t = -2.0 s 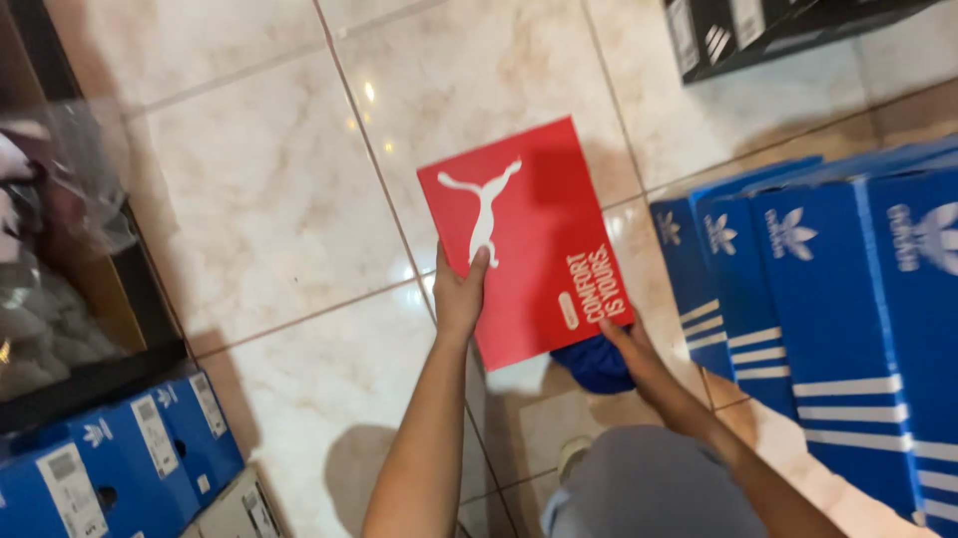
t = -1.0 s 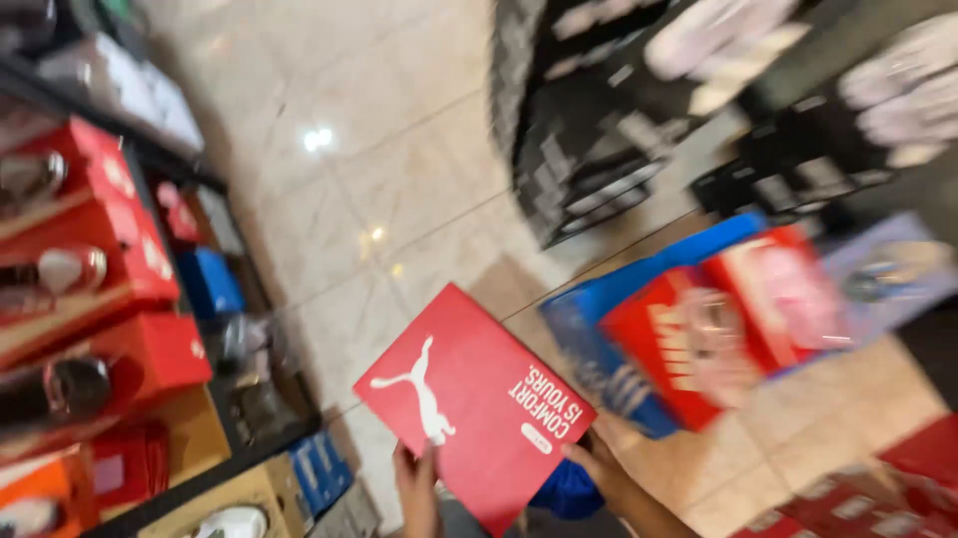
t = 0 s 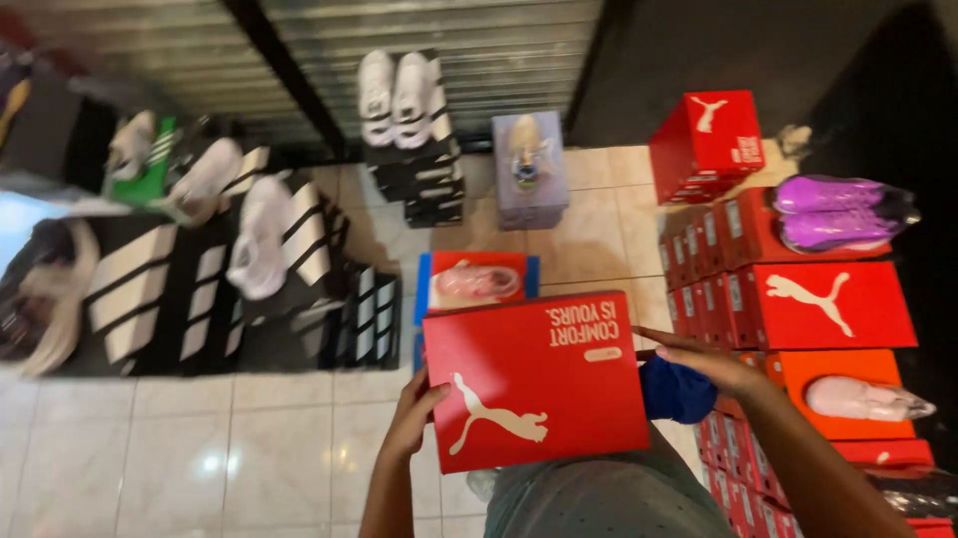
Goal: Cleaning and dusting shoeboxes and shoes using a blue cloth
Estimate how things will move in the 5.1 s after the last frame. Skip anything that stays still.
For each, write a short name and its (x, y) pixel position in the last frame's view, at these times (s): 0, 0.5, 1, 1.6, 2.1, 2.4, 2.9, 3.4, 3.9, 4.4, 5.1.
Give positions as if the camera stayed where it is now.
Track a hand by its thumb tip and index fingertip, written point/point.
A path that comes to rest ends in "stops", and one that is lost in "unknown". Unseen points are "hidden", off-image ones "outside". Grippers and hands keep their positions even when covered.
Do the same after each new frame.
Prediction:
red Puma shoebox: (536, 383) (683, 163) (761, 60) (762, 54) (829, 32) (814, 37) (772, 90) (795, 92) (784, 99) (830, 101) (830, 101)
blue cloth: (677, 389) (790, 269) (750, 173) (793, 197) (813, 169) (762, 151) (699, 155) (715, 149) (717, 143) (754, 129) (856, 177)
left hand: (443, 389)/(446, 364) (582, 209)/(576, 197) (647, 112)/(633, 98) (660, 49)/(666, 48) (739, 27)/(731, 25) (772, 21)/(752, 34) (758, 72)/(729, 76) (752, 105)/(764, 93) (731, 106)/(749, 90) (755, 109)/(760, 118) (854, 183)/(880, 198)
right hand: (661, 351)/(636, 331) (808, 232)/(783, 229) (799, 140)/(778, 146) (813, 157)/(793, 167) (825, 126)/(794, 150) (782, 120)/(760, 144) (721, 151)/(714, 165) (738, 142)/(732, 164) (744, 139)/(733, 159) (775, 148)/(764, 145) (878, 164)/(890, 196)

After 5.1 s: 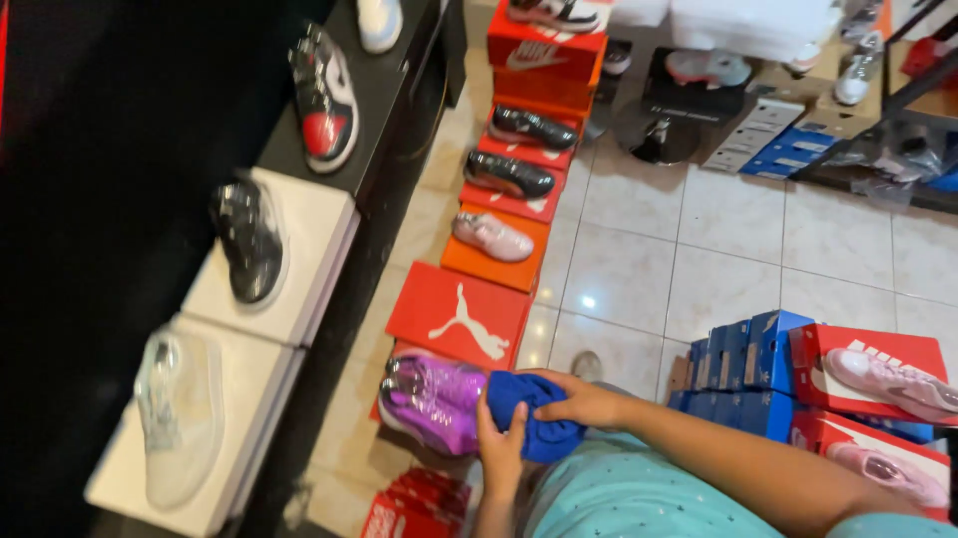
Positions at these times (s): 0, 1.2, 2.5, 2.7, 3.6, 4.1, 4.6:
blue cloth: (534, 414) (781, 55) outside outside outside outside outside
left hand: (523, 410)/(494, 384) (699, 71)/(701, 73) outside outside outside outside outside
right hand: (543, 417)/(519, 380) (794, 52)/(795, 48) outside outside outside outside outside

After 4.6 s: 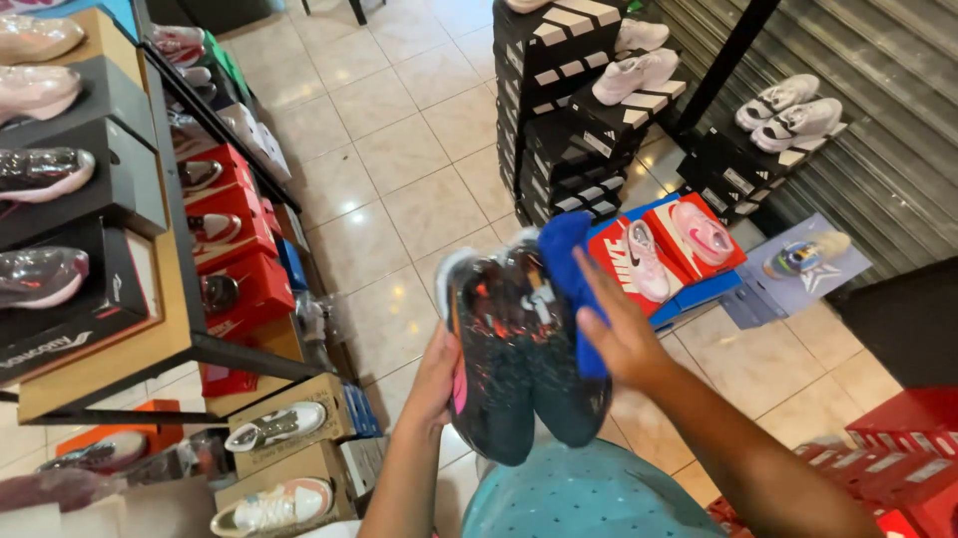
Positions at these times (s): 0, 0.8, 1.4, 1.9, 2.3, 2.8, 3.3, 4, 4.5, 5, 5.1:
blue cloth: (573, 284) (530, 294) (505, 318) (426, 248) (419, 253) (502, 238) (450, 265) (471, 224) (461, 250) (489, 228) (502, 264)
plastic-wrapped pair of black sneakers with pink-orange stripe: (521, 351) (401, 296) (376, 279) (367, 280) (373, 309) (373, 297) (420, 326) (414, 334) (417, 327) (393, 312) (378, 296)
left hand: (457, 333)/(471, 313) (423, 312)/(411, 284) (420, 309)/(396, 280) (445, 318)/(409, 272) (429, 336)/(422, 300) (408, 329)/(414, 294) (445, 348)/(451, 309) (421, 340)/(438, 317) (442, 345)/(443, 312) (409, 342)/(421, 310) (400, 332)/(412, 298)
right hand: (580, 318)/(574, 264) (499, 336)/(515, 294) (468, 366)/(493, 321) (407, 321)/(428, 318) (415, 317)/(417, 299) (472, 292)/(485, 240) (442, 280)/(431, 243) (482, 236)/(464, 221) (442, 299)/(447, 254) (485, 260)/(481, 229) (488, 296)/(508, 251)

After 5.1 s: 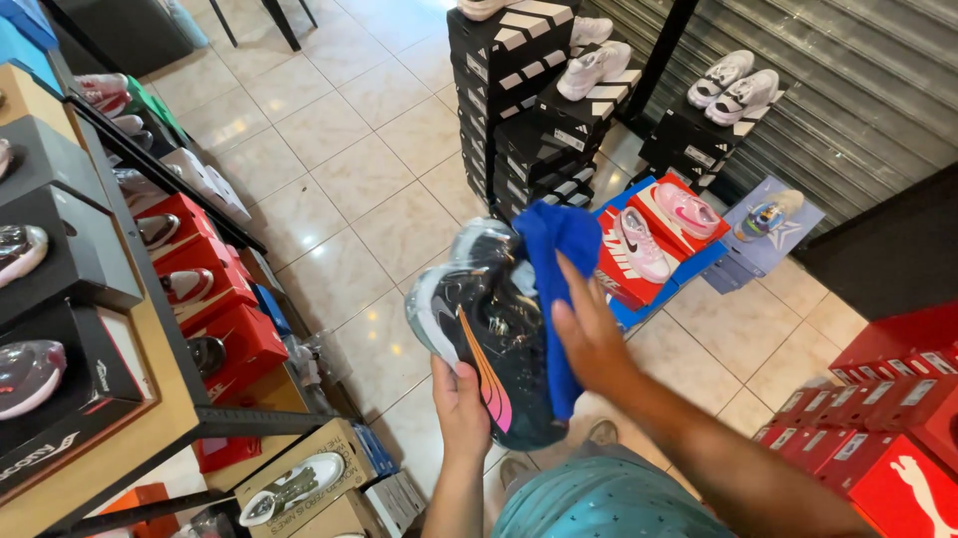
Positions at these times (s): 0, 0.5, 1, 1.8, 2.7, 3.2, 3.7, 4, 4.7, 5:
blue cloth: (557, 276) (562, 244) (601, 331) (629, 316) (615, 353) (592, 423) (561, 388) (555, 311) (599, 301) (576, 313)
plastic-wrapped pair of black sneakers with pink-orange stripe: (494, 336) (532, 358) (501, 319) (545, 350) (528, 324) (605, 357) (570, 403) (563, 408) (534, 361) (541, 359)
left hand: (464, 365)/(461, 327) (507, 370)/(507, 335) (472, 352)/(467, 314) (459, 366)/(479, 333) (490, 345)/(494, 307) (532, 337)/(538, 307) (530, 355)/(560, 340) (511, 351)/(561, 402) (536, 323)/(576, 313) (530, 322)/(565, 314)
right hand: (552, 311)/(558, 261) (565, 280)/(551, 237) (564, 383)/(594, 327) (615, 266)/(575, 283) (633, 333)/(608, 326) (645, 337)/(604, 343) (589, 430)/(597, 401) (568, 385)/(540, 328) (579, 379)/(582, 324) (585, 343)/(583, 298)

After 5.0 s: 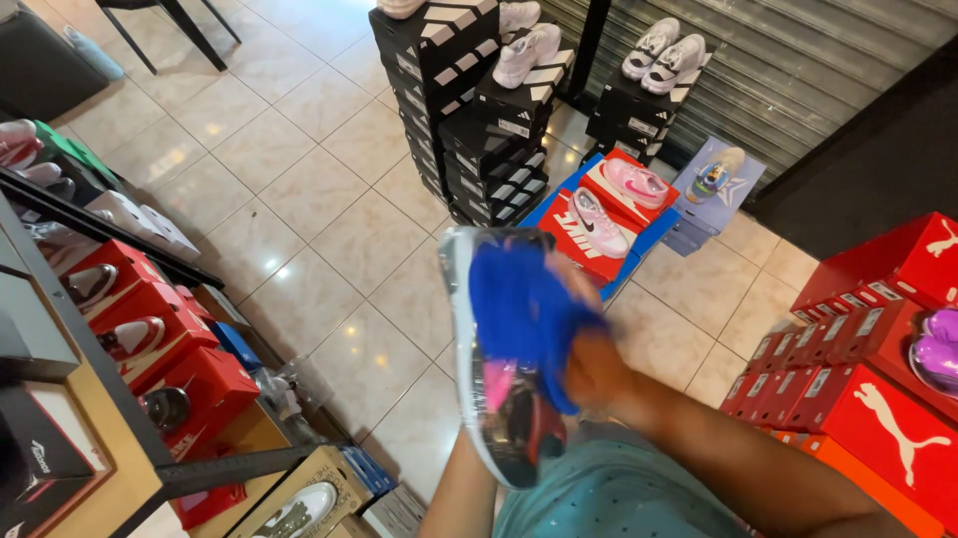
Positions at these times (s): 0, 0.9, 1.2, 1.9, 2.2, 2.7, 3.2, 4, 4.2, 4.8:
blue cloth: (527, 314) (541, 284) (651, 206) outside outside outside (911, 156) (898, 81) outside outside
plastic-wrapped pair of black sneakers with pink-orange stripe: (506, 362) (523, 390) (602, 336) (862, 288) (894, 299) (908, 255) (869, 136) (909, 51) (923, 33) outside
left hand: (489, 327)/(523, 312) (512, 313)/(524, 297) (579, 282)/(575, 265) (773, 249)/(775, 279) (821, 269)/(833, 269) (862, 249)/(851, 229) (824, 156)/(821, 136) (858, 68)/(838, 50) (898, 47)/(889, 26) outside
right hand: (540, 343)/(532, 298) (548, 348)/(542, 302) (671, 248)/(658, 215) outside outside (939, 212)/(935, 192) (878, 182)/(885, 152) (859, 101)/(890, 77) (957, 64)/outside outside

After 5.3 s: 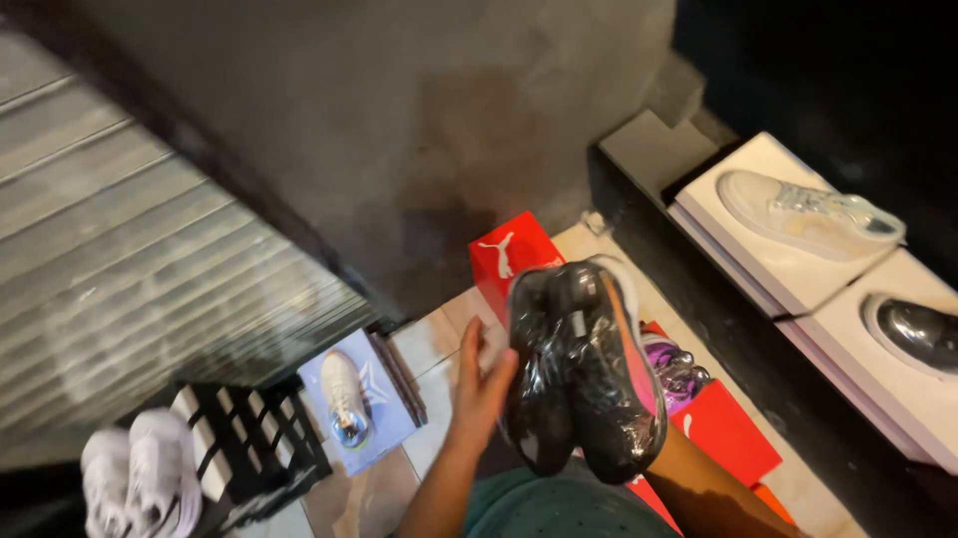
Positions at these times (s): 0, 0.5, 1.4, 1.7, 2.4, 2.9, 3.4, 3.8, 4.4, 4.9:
blue cloth: (551, 378) (591, 367) (529, 346) (530, 332) (585, 343) outside outside outside outside outside
plastic-wrapped pair of black sneakers with pink-orange stripe: (581, 366) (548, 293) (520, 260) (521, 260) (528, 252) (528, 252) hidden hidden hidden hidden
left hand: (511, 360)/(486, 326) (511, 243)/(497, 258) (490, 257)/(489, 269) (496, 265)/(490, 267) (514, 276)/(514, 270) (676, 462)/(687, 465) outside outside outside outside
right hand: (602, 307)/(592, 296) (594, 275)/(575, 289) (537, 336)/(534, 338) (534, 318)/(537, 321) (589, 343)/(599, 337) outside outside outside outside outside

